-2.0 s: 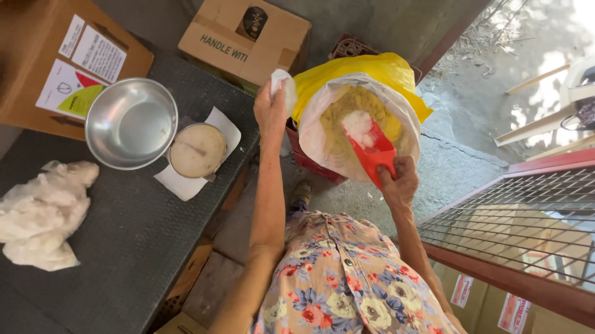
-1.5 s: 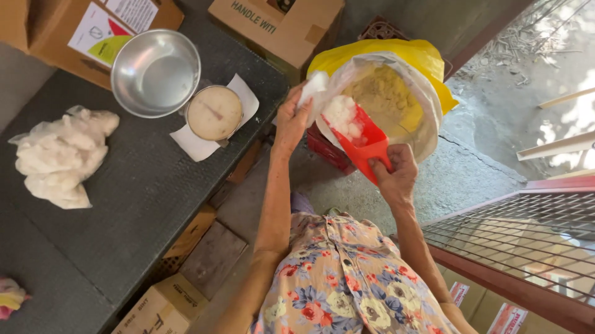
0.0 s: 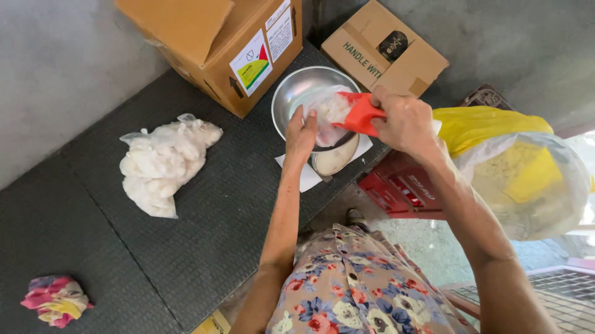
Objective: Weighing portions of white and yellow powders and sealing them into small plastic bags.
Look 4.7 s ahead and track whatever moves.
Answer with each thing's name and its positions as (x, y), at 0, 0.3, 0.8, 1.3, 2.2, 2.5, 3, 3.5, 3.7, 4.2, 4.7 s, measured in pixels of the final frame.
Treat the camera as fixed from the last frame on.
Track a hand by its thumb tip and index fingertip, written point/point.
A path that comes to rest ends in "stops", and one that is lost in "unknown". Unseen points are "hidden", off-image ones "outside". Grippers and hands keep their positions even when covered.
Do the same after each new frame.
red plastic scoop: (359, 113) (337, 103) (317, 103) (335, 97) (340, 95) (334, 98) (324, 102) (344, 102) (356, 101) (464, 164) (531, 229)
small clear plastic bag: (325, 116) (311, 116) (307, 112) (313, 112) (317, 107) (308, 108) (305, 100) (312, 106) (307, 107) (331, 98) (331, 98)
left hand: (312, 112)/(304, 105) (292, 110)/(292, 105) (294, 108)/(289, 100) (294, 110)/(292, 102) (303, 114)/(295, 100) (298, 117)/(287, 103) (299, 110)/(296, 98) (303, 121)/(294, 103) (287, 120)/(276, 100) (359, 125)/(355, 113) (482, 179)/(484, 163)
right hand: (374, 121)/(380, 100) (353, 95)/(340, 85) (338, 98)/(330, 92) (356, 92)/(344, 83) (373, 87)/(356, 76) (363, 95)/(354, 85) (345, 103)/(339, 89) (368, 101)/(362, 90) (383, 113)/(383, 93) (487, 192)/(504, 189) (529, 249)/(547, 253)

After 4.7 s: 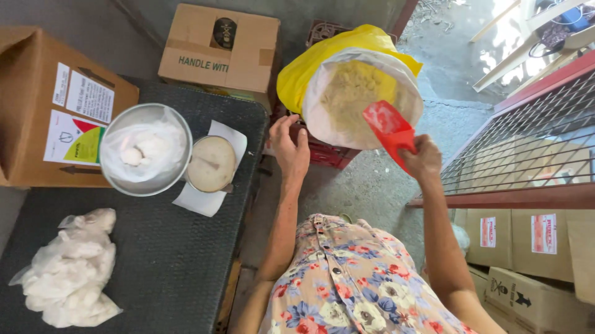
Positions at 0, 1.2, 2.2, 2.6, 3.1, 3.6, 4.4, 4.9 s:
red plastic scoop: (392, 133) (344, 79) (348, 98) (349, 105) (350, 106) (378, 112) (362, 100) (358, 108)
yellow sack with white liner: (353, 90) (351, 88) (370, 81) (351, 83) (359, 81) (350, 88) (358, 87) (352, 93)
left hand: (303, 132)/(295, 118) (305, 90)/(285, 80) (355, 105)/(363, 76) (320, 79)/(308, 58) (339, 88)/(334, 60) (319, 83)/(307, 62) (340, 83)/(331, 63) (321, 74)/(309, 59)
right hand: (399, 150)/(414, 144) (349, 90)/(348, 86) (358, 119)/(364, 112) (348, 117)/(363, 109) (356, 112)/(361, 105) (387, 122)/(394, 111) (363, 105)/(371, 98) (366, 117)/(372, 111)

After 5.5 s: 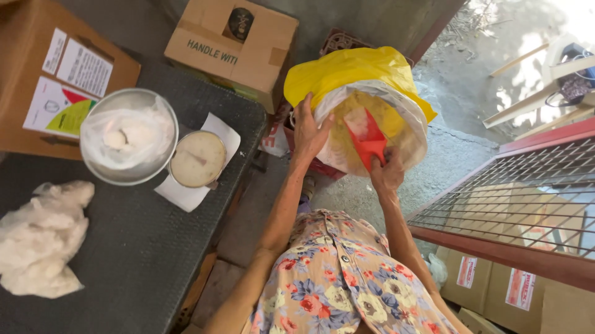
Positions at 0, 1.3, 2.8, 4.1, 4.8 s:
red plastic scoop: (367, 138) (194, 149) (34, 168) (52, 164) (53, 169)
small clear plastic bag: (127, 136) (96, 165) (94, 163) (69, 166) (79, 172)
yellow sack with white liner: (363, 109) (329, 113) stops
left hand: (332, 116)/(308, 93) (84, 198)/(65, 194) (48, 164)/(51, 156) (62, 183)/(59, 182) (68, 174)/(64, 167)
right hand: (375, 156)/(385, 152) (223, 153)/(225, 142) (47, 157)/(30, 152) (72, 148)/(54, 146) (63, 156)/(49, 151)

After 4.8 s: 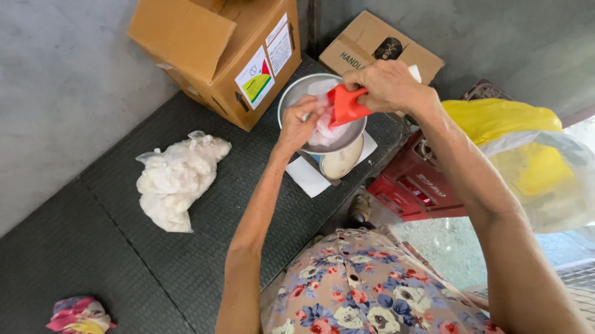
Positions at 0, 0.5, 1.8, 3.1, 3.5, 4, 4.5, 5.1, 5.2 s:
red plastic scoop: (346, 105) (357, 100) (343, 98) (353, 98) (369, 107) (543, 247) (551, 191) stops
small clear plastic bag: (324, 116) (324, 118) (320, 124) (318, 110) (334, 106) stops
left hand: (322, 114)/(325, 106) (307, 86)/(314, 81) (308, 116)/(312, 110) (302, 116)/(295, 98) (293, 126)/(276, 108) (483, 186)/(491, 187) (533, 207)/(537, 203) (551, 220)/(556, 213) (530, 212)/(535, 205)
right hand: (364, 99)/(359, 89) (374, 95)/(357, 78) (358, 83)/(356, 73) (372, 85)/(361, 79) (415, 112)/(422, 97) (592, 264)/outside outside/(587, 225) (549, 219)/(545, 211) (549, 211)/(546, 203)

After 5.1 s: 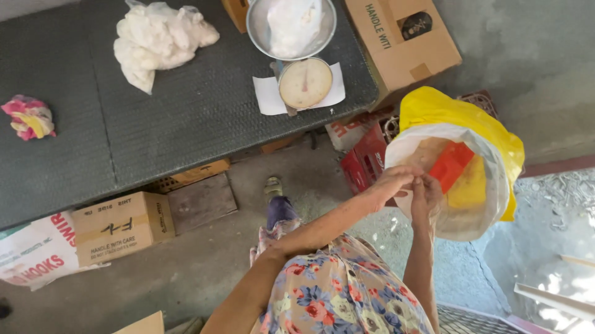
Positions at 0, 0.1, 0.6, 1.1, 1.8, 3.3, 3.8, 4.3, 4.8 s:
small clear plastic bag: (295, 24) (295, 24) (295, 24) (283, 22) outside (279, 27) (281, 32) (267, 19) (275, 24)
left hand: (413, 176)/(422, 174) (400, 165)/(408, 162) (298, 61)/(292, 39) (257, 7)/(259, 7) outside outside (243, 8)/(250, 3) (217, 6)/(225, 1) (248, 20)/(244, 11)
right hand: (418, 181)/(419, 175) (416, 169)/(418, 163) (348, 89)/(348, 80) outside outside outside outside outside outside

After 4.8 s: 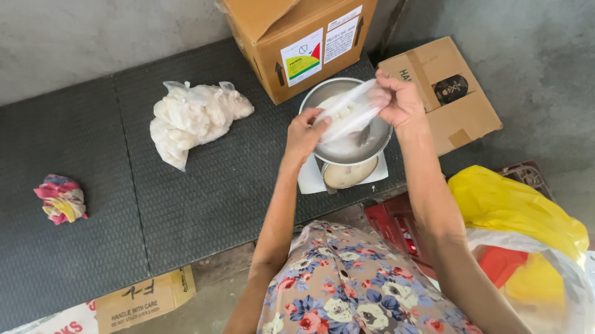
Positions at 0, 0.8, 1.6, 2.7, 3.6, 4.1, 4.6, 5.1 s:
red plastic scoop: (500, 264) (500, 264) (500, 264) (521, 249) (530, 245) (515, 249) (523, 248) (522, 261)
small clear plastic bag: (348, 112) (341, 122) (365, 106) stops
yellow sack with white liner: (521, 249) (521, 249) (521, 249) (546, 250) (557, 253) (554, 252) stops
left hand: (332, 122)/(325, 110) (317, 105)/(324, 107) (377, 137)/(360, 117) (523, 224)/(519, 206) (536, 233)/(520, 203) (546, 235)/(549, 220) (520, 218)/(526, 200) (519, 225)/(526, 209)
right hand: (381, 78)/(383, 74) (359, 145)/(354, 133) (434, 194)/(435, 190) (521, 266)/(532, 273) (527, 267)/(530, 262) (501, 261)/(516, 261) (519, 276)/(528, 275) (531, 292)/(534, 280)

